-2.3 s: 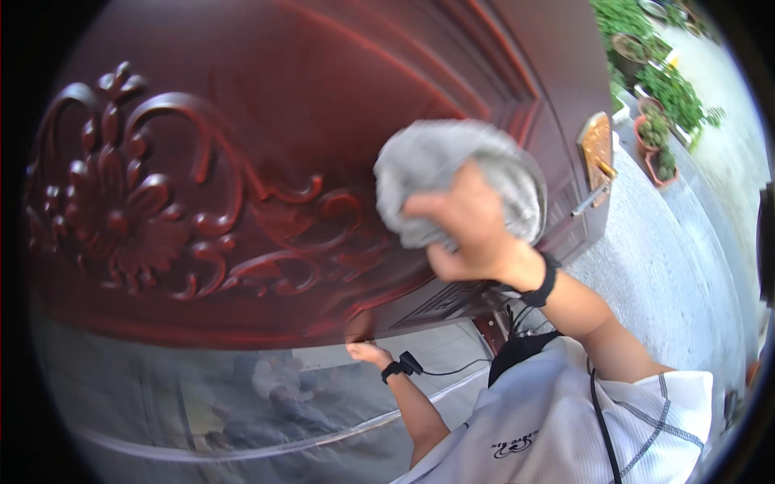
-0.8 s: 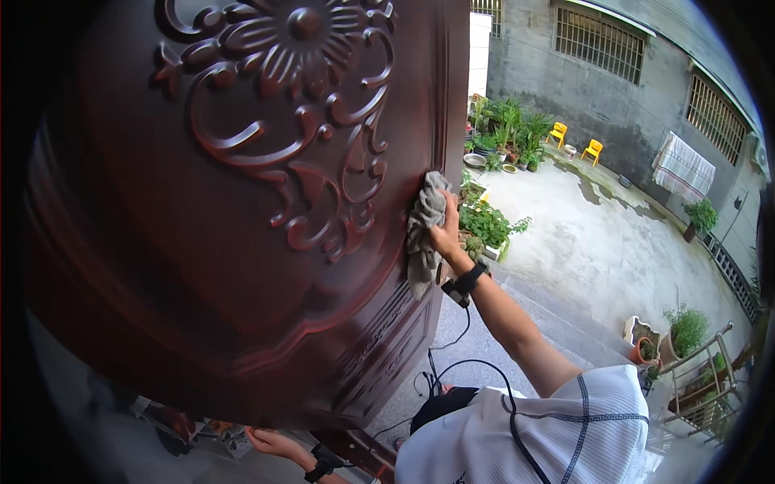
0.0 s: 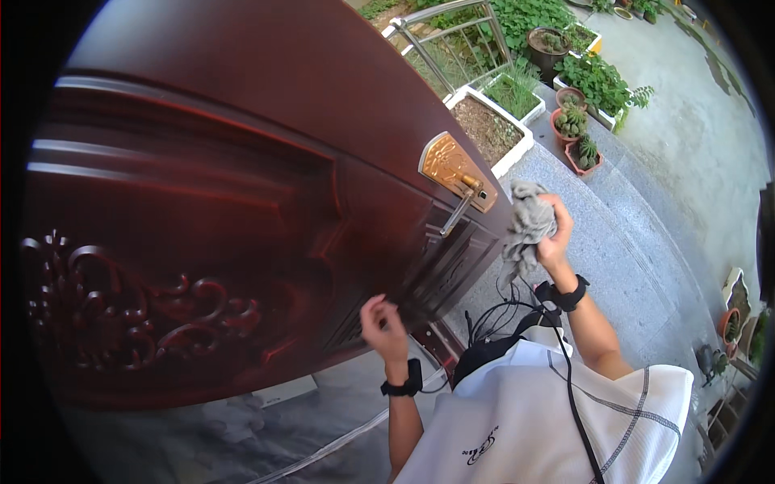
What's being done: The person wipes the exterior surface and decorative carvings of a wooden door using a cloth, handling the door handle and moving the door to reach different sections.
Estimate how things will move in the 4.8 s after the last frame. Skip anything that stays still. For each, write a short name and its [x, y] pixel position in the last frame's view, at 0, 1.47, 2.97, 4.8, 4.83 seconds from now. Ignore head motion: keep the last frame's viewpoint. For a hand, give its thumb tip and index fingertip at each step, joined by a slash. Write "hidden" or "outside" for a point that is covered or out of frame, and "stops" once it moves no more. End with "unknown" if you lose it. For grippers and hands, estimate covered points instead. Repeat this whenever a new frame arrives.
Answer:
grey cleaning cloth: [527, 225] hidden [174, 363] [159, 390] [184, 390]
dark red carved wooden door: [266, 242] [272, 215] [236, 162] [292, 159] [318, 163]
left hand: [388, 304]/[382, 294] [491, 180]/[491, 171] [496, 172]/[492, 158] stops

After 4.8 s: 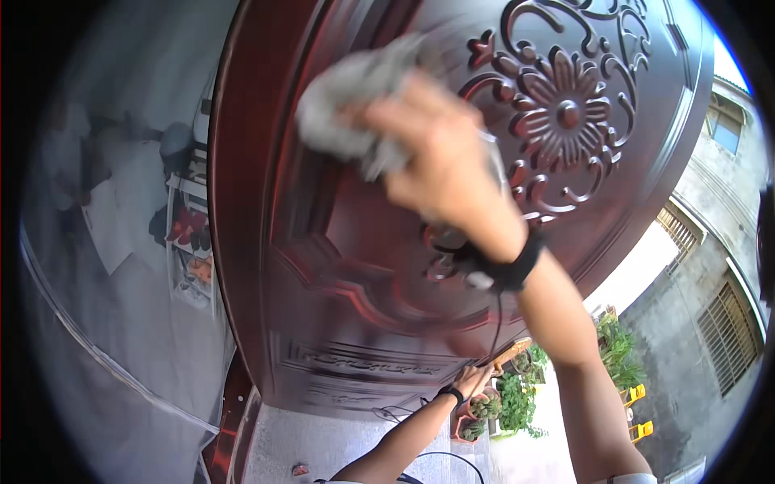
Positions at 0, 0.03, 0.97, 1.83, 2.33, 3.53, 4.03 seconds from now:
grey cleaning cloth: [361, 97] [342, 144] [370, 283] [395, 325] [637, 199] [389, 249] [471, 223]
dark red carved wooden door: [436, 230] [436, 252] [450, 208] [426, 217] [386, 206] [396, 183] [418, 146]
left hand: [486, 373]/[490, 365] [486, 372]/[490, 364] [486, 372]/[490, 364] [468, 375]/[470, 371] [490, 374]/[474, 375] [481, 360]/[480, 354] [487, 367]/[485, 362]
right hand: [402, 149]/[365, 117] [380, 188]/[348, 163] [392, 315]/[369, 299] [398, 347]/[382, 342] [641, 189]/[663, 166] [406, 248]/[365, 242] [464, 248]/[462, 219]

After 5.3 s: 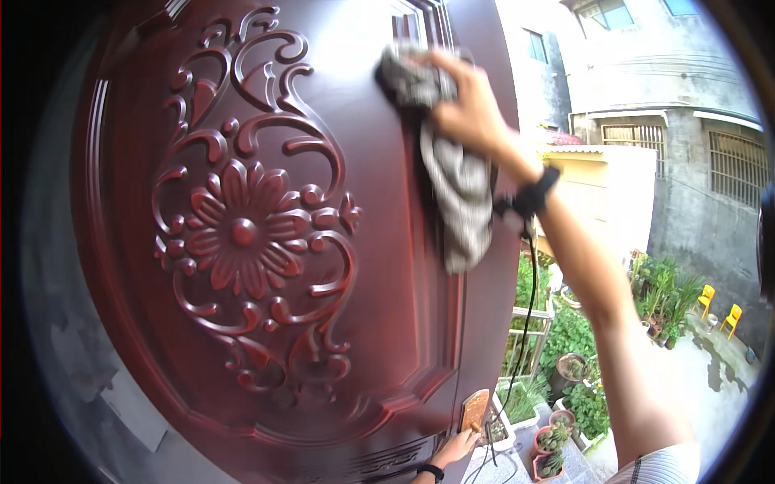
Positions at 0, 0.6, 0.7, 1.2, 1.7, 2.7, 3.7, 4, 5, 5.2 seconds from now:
grey cleaning cloth: [446, 151] [423, 398] [414, 425] [481, 339] [438, 321] [485, 350] [408, 384] [289, 437] [274, 455] [330, 418]
dark red carved wooden door: [297, 266] [278, 295] [275, 303] [267, 328] [287, 365] [287, 372] [284, 366] [283, 367] [274, 384] [279, 375]
left hand: [478, 432]/[473, 430] [471, 433]/[470, 424] [465, 437]/[465, 429] [474, 432]/[465, 430] [479, 431]/[469, 429] [463, 443]/[466, 432] [190, 426]/[165, 401] [197, 425]/[187, 411] [205, 423]/[176, 403] [198, 417]/[180, 410]
right hand: [436, 95]/[413, 59] [437, 414]/[416, 403] [434, 438]/[409, 432] [492, 335]/[482, 317] [441, 327]/[429, 297] [481, 324]/[493, 298] [417, 360]/[432, 339] [292, 456]/[279, 442] [275, 460]/[250, 443] [324, 430]/[310, 411]

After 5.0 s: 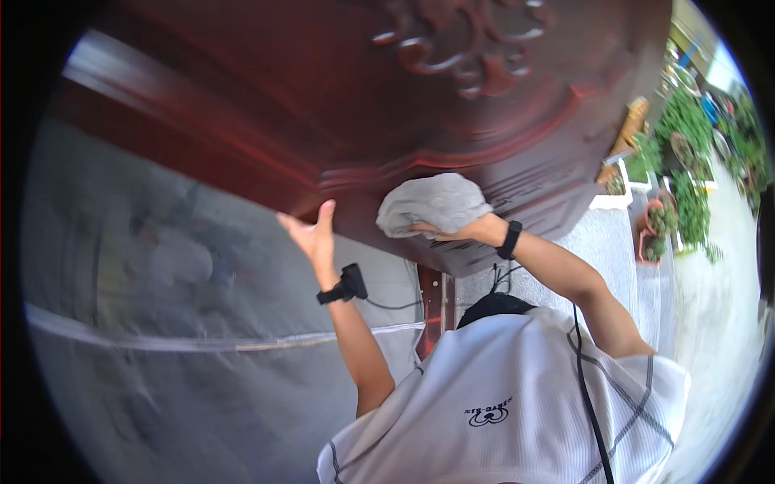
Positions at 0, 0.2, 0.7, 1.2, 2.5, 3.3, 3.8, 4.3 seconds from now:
grey cleaning cloth: [430, 203] [508, 131] [496, 137] [528, 113] [584, 61] [626, 69] [474, 211] [477, 142]
dark red carved wooden door: [406, 109] [410, 96] [400, 84] [390, 63] [394, 51] [381, 45] [405, 41] [401, 95]
left hand: [329, 196]/[286, 194] [318, 194]/[293, 199] [310, 199]/[288, 193] [312, 195]/[292, 190] [314, 195]/[295, 191] [304, 199]/[288, 197] [313, 198]/[298, 194] [339, 190]/[316, 184]
right hand: [429, 211]/[397, 197] [498, 152]/[485, 123] [473, 151]/[474, 126] [498, 124]/[503, 94] [572, 57]/[587, 43] [598, 49]/[608, 37] [479, 195]/[469, 173] [451, 128]/[462, 114]

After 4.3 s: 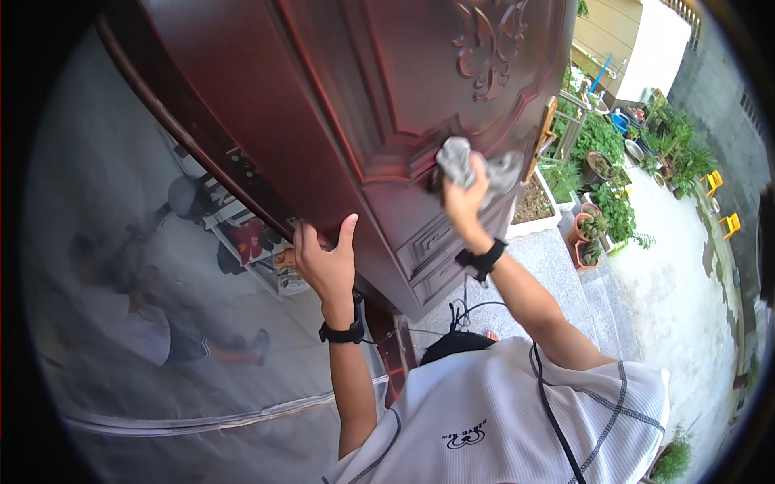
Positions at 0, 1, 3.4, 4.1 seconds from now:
grey cleaning cloth: [470, 167] [435, 160] hidden [447, 174]
dark red carved wooden door: [418, 121] [406, 60] [422, 89] [433, 36]
left hand: [349, 215]/[320, 211] [352, 222]/[341, 221] [357, 218]/[342, 226] [350, 215]/[339, 218]
right hand: [447, 157]/[456, 144] [441, 184]/[414, 169] unknown

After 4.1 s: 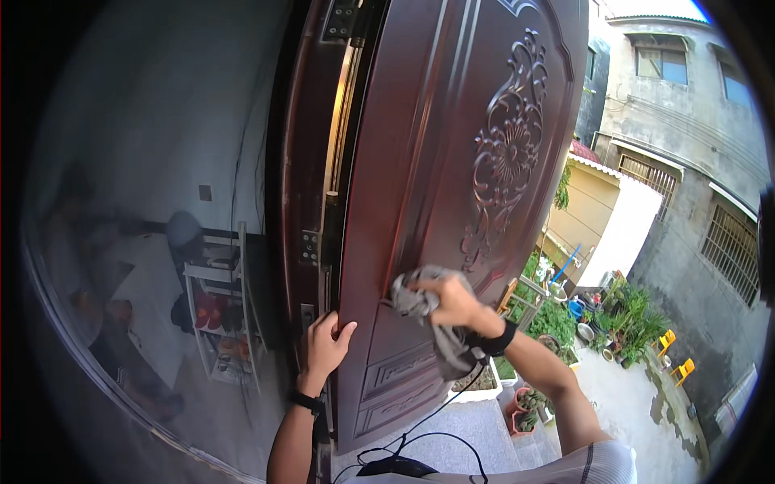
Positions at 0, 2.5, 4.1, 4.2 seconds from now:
grey cleaning cloth: [434, 312] [377, 307] [475, 301] [479, 301]
dark red carved wooden door: [454, 218] [404, 348] [382, 237] [383, 234]
left hand: [353, 321]/[342, 320] [344, 303]/[330, 309] [286, 310]/[289, 324] [287, 311]/[289, 325]
right hand: [430, 301]/[412, 280] [395, 217]/[400, 208] [461, 303]/[472, 288] [467, 299]/[478, 288]

